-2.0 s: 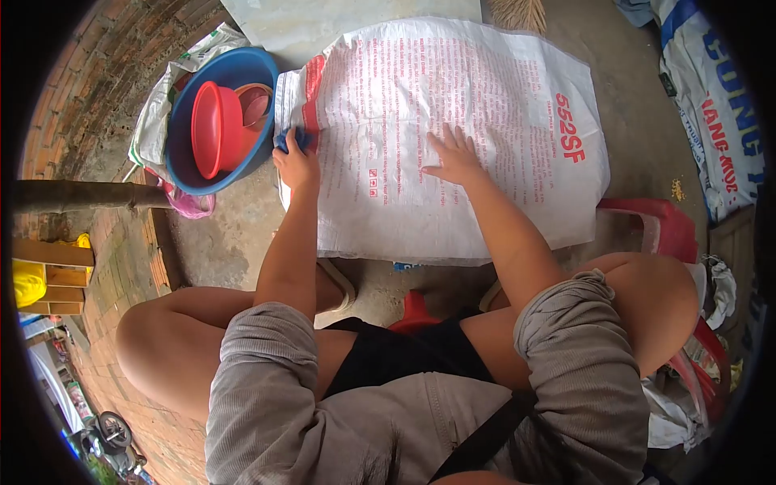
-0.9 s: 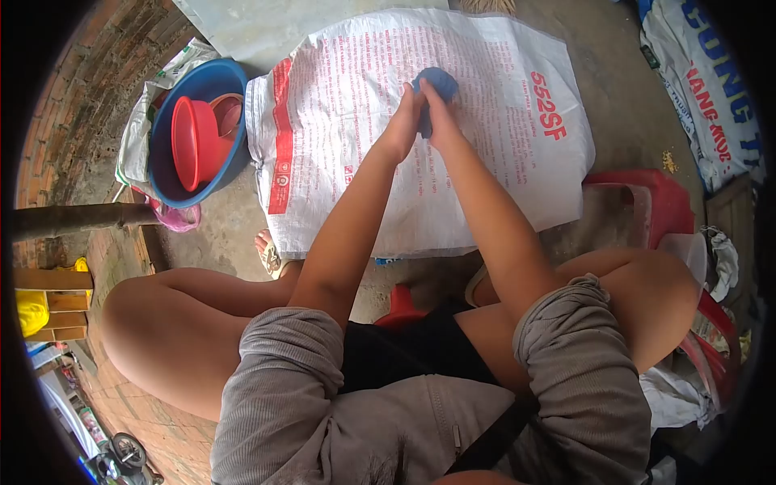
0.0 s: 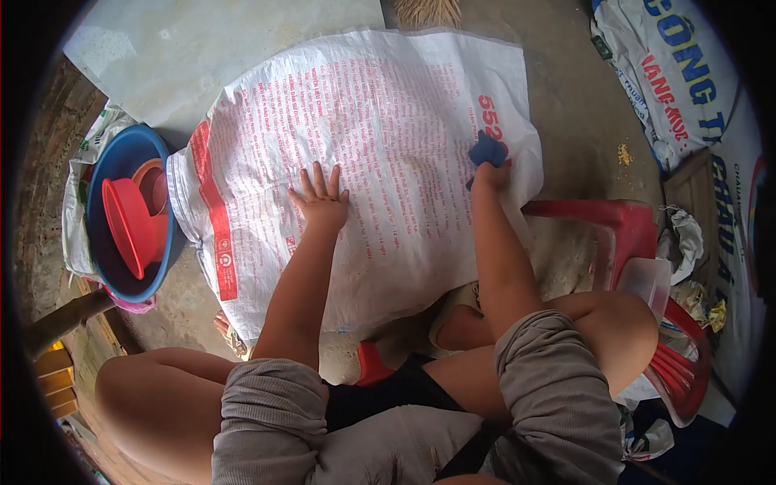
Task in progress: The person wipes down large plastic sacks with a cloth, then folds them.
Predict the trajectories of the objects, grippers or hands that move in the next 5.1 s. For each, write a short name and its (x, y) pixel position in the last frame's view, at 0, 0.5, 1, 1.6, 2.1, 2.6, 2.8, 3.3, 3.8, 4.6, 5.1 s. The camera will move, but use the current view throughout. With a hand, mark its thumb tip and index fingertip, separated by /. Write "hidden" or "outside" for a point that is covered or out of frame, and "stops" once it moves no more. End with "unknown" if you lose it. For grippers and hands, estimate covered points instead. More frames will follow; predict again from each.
blue cloth: (487, 150) (363, 151) (501, 143) (372, 161) (386, 150) (353, 81) (358, 71) (474, 88) (314, 178) (232, 249) (210, 278)
left hand: (345, 191)/(335, 168) (345, 192)/(333, 170) (344, 191)/(335, 168) (345, 190)/(334, 167) (330, 163)/(322, 142) (331, 162)/(323, 140) unknown
right hand: (480, 158)/(487, 148) (377, 183)/(366, 175) (474, 152)/(480, 142) (354, 166)/(366, 142) (395, 153)/(386, 133) (364, 80)/(367, 62) (356, 90)/(344, 73) (467, 104)/(467, 84) (327, 197)/(306, 183) (238, 250)/(225, 237) unknown

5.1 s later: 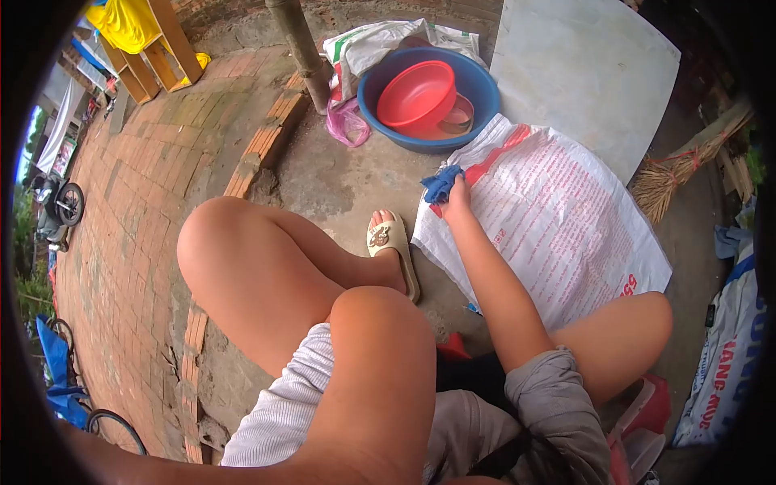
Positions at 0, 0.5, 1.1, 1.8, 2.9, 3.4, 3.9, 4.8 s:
blue cloth: (456, 186) (427, 178) stops
white 552SF plastic sack: (543, 224) (543, 224) (560, 248) (619, 266) (622, 274) (558, 258) (590, 280) (596, 282)
folded NPK 20-20-15 fertilizer sack: hidden (502, 307) (502, 307) (552, 274) (621, 222) (584, 192) (542, 205) (525, 224)

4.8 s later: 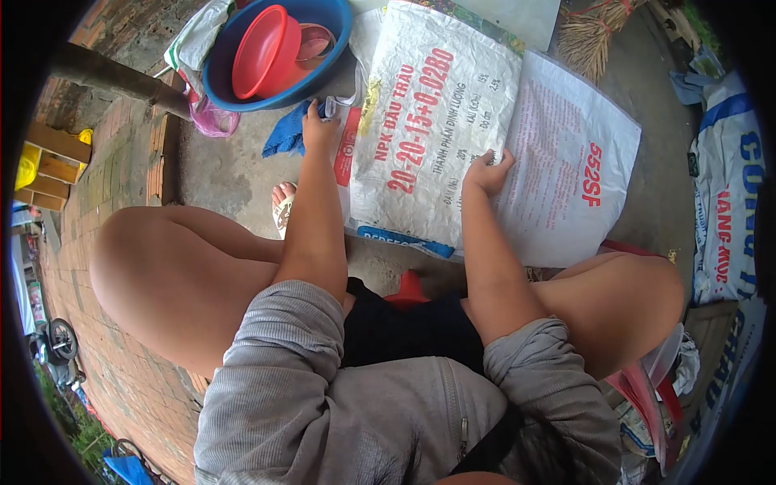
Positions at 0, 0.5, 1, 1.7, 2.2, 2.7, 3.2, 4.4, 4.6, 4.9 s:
white 552SF plastic sack: (546, 164) (541, 163) (544, 166) (539, 167) (543, 169) (545, 171) (545, 174) (541, 172) (516, 158) (513, 159)
folded NPK 20-20-15 fertilizer sack: (430, 127) (433, 125) (441, 118) (448, 117) (448, 117) (459, 123) (472, 126) (434, 115) (402, 100) (470, 77)
left hand: (340, 121)/(313, 101) (355, 113)/(353, 91) (367, 91)/(376, 73) (356, 102)/(328, 85) (344, 105)/(334, 101) (435, 110)/(429, 105) (450, 130)/(451, 111) (386, 89)/(378, 85) (349, 61)/(335, 59) (455, 72)/(439, 46)
right hand: (489, 152)/(506, 151) (422, 134)/(442, 113) (410, 155)/(432, 124) (420, 153)/(441, 122) (419, 155)/(440, 124) (423, 154)/(439, 128) (447, 96)/(449, 101) (457, 147)/(477, 140) (413, 138)/(432, 126) (436, 130)/(436, 126)

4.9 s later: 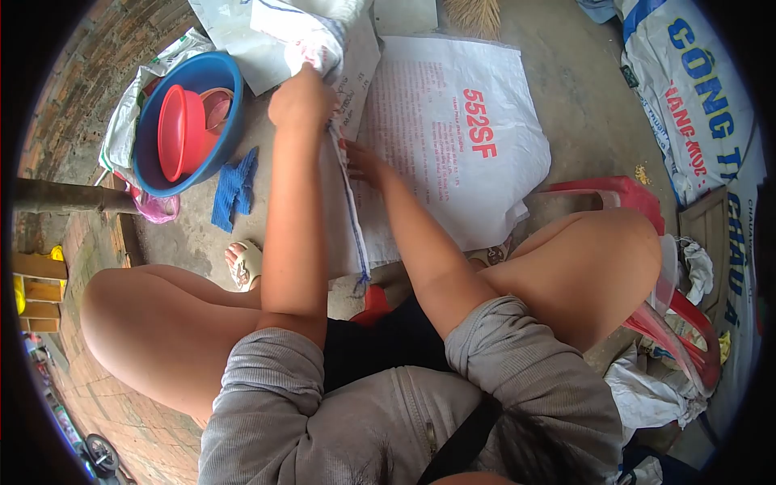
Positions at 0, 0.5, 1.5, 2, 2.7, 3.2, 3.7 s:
white 552SF plastic sack: (418, 145) (414, 150) (386, 145) (375, 152) (422, 130) (422, 143) (408, 147)
folded NPK 20-20-15 fertilizer sack: (353, 85) (472, 52) hidden hidden hidden hidden hidden
left hand: (321, 91)/(303, 73) (461, 164)/(427, 127) (306, 132)/(323, 138) (300, 159)/(295, 155) (484, 156)/(455, 120) (361, 123)/(336, 115) (367, 136)/(367, 141)
right hand: (340, 148)/(344, 143) (485, 131)/(470, 130) (433, 100)/(428, 95) (401, 140)/(417, 125) (484, 104)/(461, 107) (460, 148)/(474, 148) (441, 141)/(435, 149)

